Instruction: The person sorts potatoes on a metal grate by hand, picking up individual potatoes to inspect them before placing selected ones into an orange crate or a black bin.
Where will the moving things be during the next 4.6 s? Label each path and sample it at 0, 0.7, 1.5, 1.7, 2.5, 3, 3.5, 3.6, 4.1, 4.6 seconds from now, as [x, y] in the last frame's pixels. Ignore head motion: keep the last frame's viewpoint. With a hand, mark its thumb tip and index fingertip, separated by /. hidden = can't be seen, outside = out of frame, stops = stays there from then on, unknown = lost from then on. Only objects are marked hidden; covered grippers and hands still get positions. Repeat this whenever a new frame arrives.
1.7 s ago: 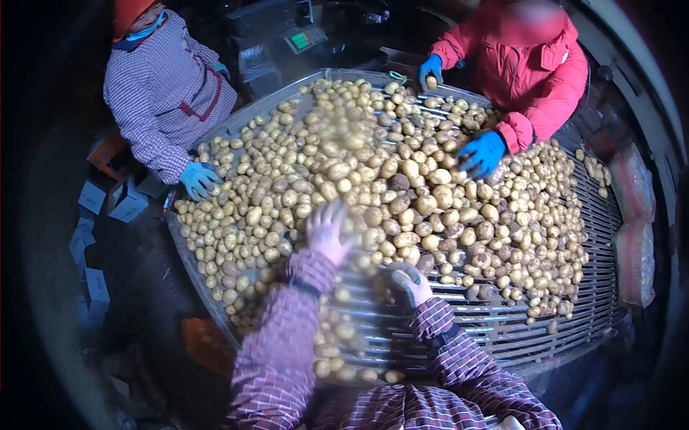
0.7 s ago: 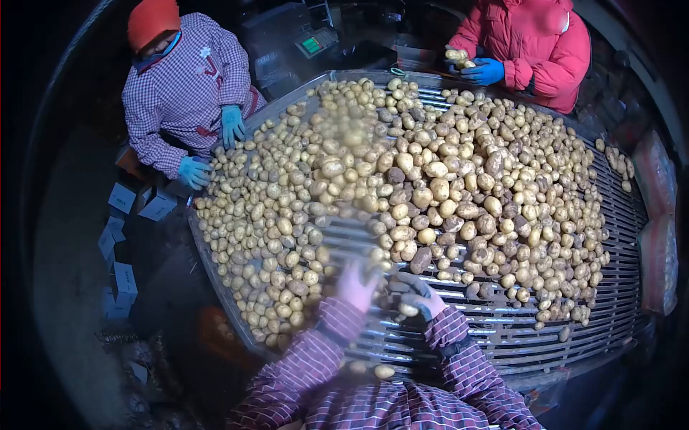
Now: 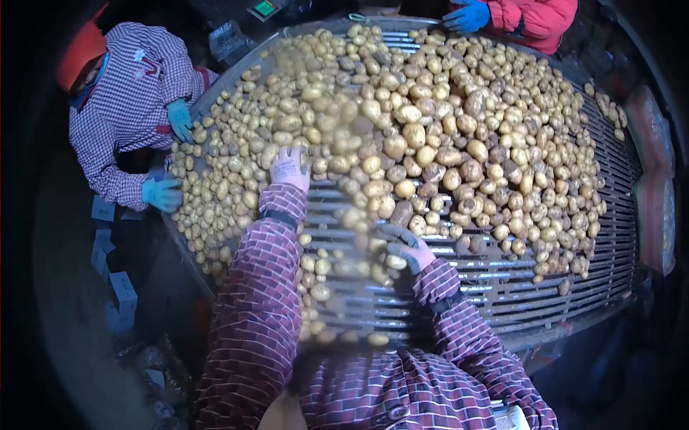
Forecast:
handful of yellow potatoes: [395, 261] [371, 275] [384, 265] [387, 255] [416, 216] [386, 255] [351, 277] [349, 277] [379, 250] [401, 218]
left hand: [307, 169]/[303, 150] [322, 293]/[326, 275] [314, 300]/[304, 282] [357, 322]/[350, 305] [354, 305]/[344, 290] [361, 273]/[358, 255] [413, 339]/[395, 304] [422, 342]/[412, 306] [392, 300]/[386, 277] [301, 160]/[278, 145]
right hand: [389, 247]/[381, 228] [371, 283]/[372, 264] [407, 242]/[376, 239] [409, 228]/[375, 226] [437, 191]/[406, 195] [401, 245]/[367, 233] [360, 272]/[332, 243] [340, 297]/[331, 253] [403, 251]/[357, 235] [396, 210]/[373, 201]

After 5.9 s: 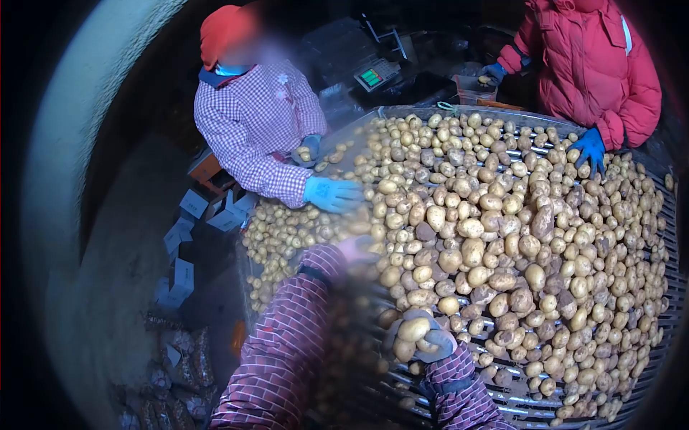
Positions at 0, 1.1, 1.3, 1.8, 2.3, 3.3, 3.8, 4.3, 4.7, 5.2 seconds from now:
handful of yellow potatoes: [412, 336] [362, 347] [261, 412] hidden hidden hidden hidden hidden hidden hidden
handful of yellow potatoes: hidden hidden hidden hidden hidden hidden [409, 377] [416, 400] [422, 407] [433, 401]
left hand: [374, 264]/[375, 243] outside outside [255, 411]/[253, 408] [314, 346]/[310, 323] [368, 264]/[357, 240] [397, 335]/[397, 311] [380, 337]/[379, 320] [434, 310]/[433, 290] [400, 352]/[395, 329]
right hand: [429, 337]/[409, 333] [363, 335]/[349, 328] [249, 402]/[253, 394] [297, 422]/[298, 414] [448, 417]/[450, 409] [404, 383]/[407, 374] [423, 371]/[408, 360] [417, 390]/[418, 359] [427, 408]/[418, 372] [447, 388]/[436, 368]

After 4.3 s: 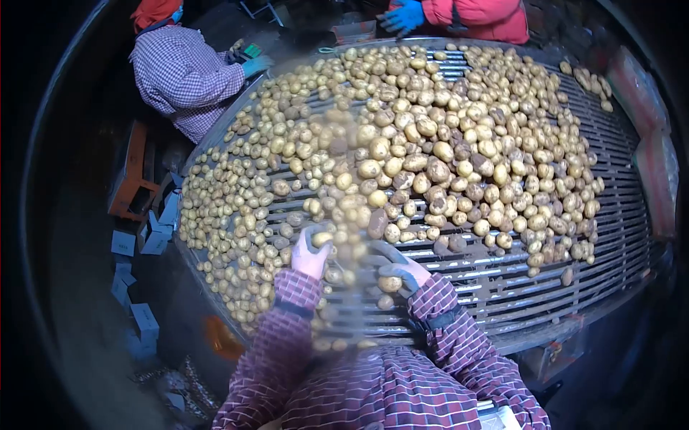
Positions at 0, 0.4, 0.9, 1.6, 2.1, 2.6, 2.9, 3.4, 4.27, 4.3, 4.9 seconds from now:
handful of yellow potatoes: [389, 283] [396, 281] [404, 277] [426, 261] [424, 260] [429, 259] [413, 259] [349, 312] hidden hidden hidden
handful of pale potatoes: hidden hidden hidden [388, 195] [376, 169] [383, 146] [357, 188] [261, 327] hidden hidden hidden
pale oval potato: hidden hidden hidden hidden hidden hidden [356, 172] [252, 313] [244, 386] [240, 379] hidden
left hand: [330, 244]/[322, 230] [367, 208]/[359, 192] [354, 253]/[340, 235] [391, 195]/[390, 181] [370, 177]/[375, 154] [376, 157]/[385, 134] [360, 196]/[355, 165] [239, 327]/[257, 310] [245, 396]/[252, 387] [240, 391]/[248, 383] [322, 348]/[315, 338]
right hand: [383, 269]/[371, 247] [400, 274]/[376, 253] [408, 255]/[391, 247] [448, 237]/[418, 236] [444, 238]/[406, 246] [441, 244]/[413, 242] [428, 240]/[400, 242] [353, 287]/[327, 289] [286, 372]/[281, 363] [288, 370]/[283, 360] [501, 303]/[509, 288]

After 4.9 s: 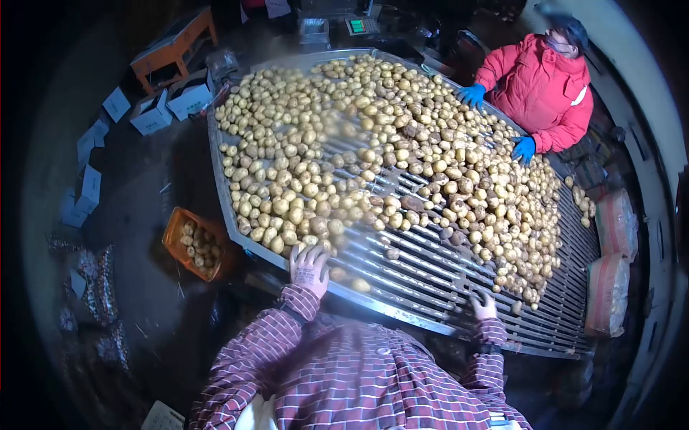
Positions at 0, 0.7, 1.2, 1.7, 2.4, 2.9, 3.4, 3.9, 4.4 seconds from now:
left hand: [326, 268]/[328, 254] [364, 301]/[366, 283] [373, 298]/[371, 281] [368, 296]/[365, 279] [479, 308]/[468, 276] [459, 303]/[457, 300] [448, 296]/[442, 285] [354, 325]/[346, 318] [360, 327]/[351, 319]
right hand: [470, 298]/[478, 291] [495, 255]/[504, 240] [488, 234]/[502, 219] [486, 233]/[502, 218] [528, 202]/[518, 191] [403, 254]/[398, 233] [432, 225]/[412, 227] [357, 335]/[357, 330] [376, 364]/[370, 354]

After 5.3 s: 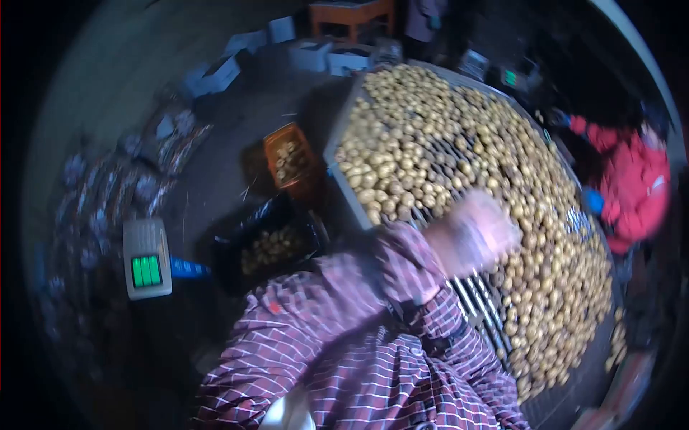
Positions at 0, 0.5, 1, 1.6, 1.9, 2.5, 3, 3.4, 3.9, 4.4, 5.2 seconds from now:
left hand: [489, 239]/[505, 230] [518, 324]/[530, 315] [351, 198]/[352, 188] [369, 161]/[367, 151] [406, 177]/[400, 158] [363, 175]/[358, 162] stops
right hand: [399, 251]/[387, 242] [393, 281]/[384, 275] [493, 258]/[493, 250] [446, 243]/[458, 218] [446, 241]/[456, 217] [441, 235]/[452, 213] stops

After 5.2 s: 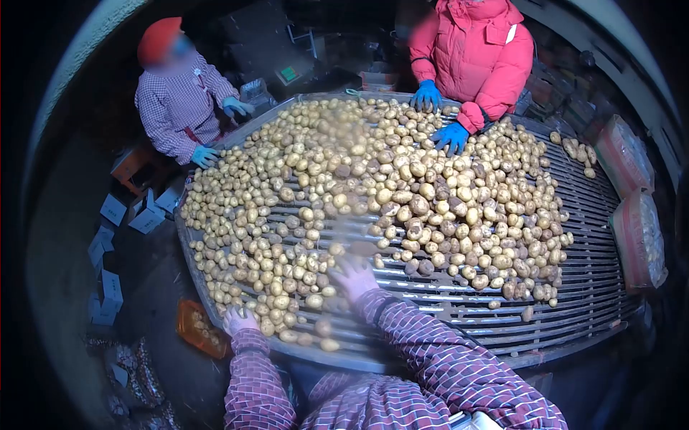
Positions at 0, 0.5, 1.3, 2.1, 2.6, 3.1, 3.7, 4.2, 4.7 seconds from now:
brownish potato: hidden hidden hidden [411, 231] [408, 282] [285, 352] [196, 342] hidden hidden
left hand: [246, 310]/[237, 306] [247, 311]/[235, 307] [246, 310]/[233, 306] [246, 310]/[234, 306] [293, 307]/[280, 293] [275, 346]/[281, 338] [202, 354]/[206, 346] [279, 322]/[265, 314] [277, 326]/[265, 316]
right hand: [342, 291]/[331, 269] [343, 290]/[331, 269] [343, 290]/[332, 270] [414, 247]/[413, 230] [405, 276]/[402, 272] [385, 311]/[378, 290] [388, 319]/[378, 299] [386, 318]/[377, 299] [383, 307]/[380, 295]

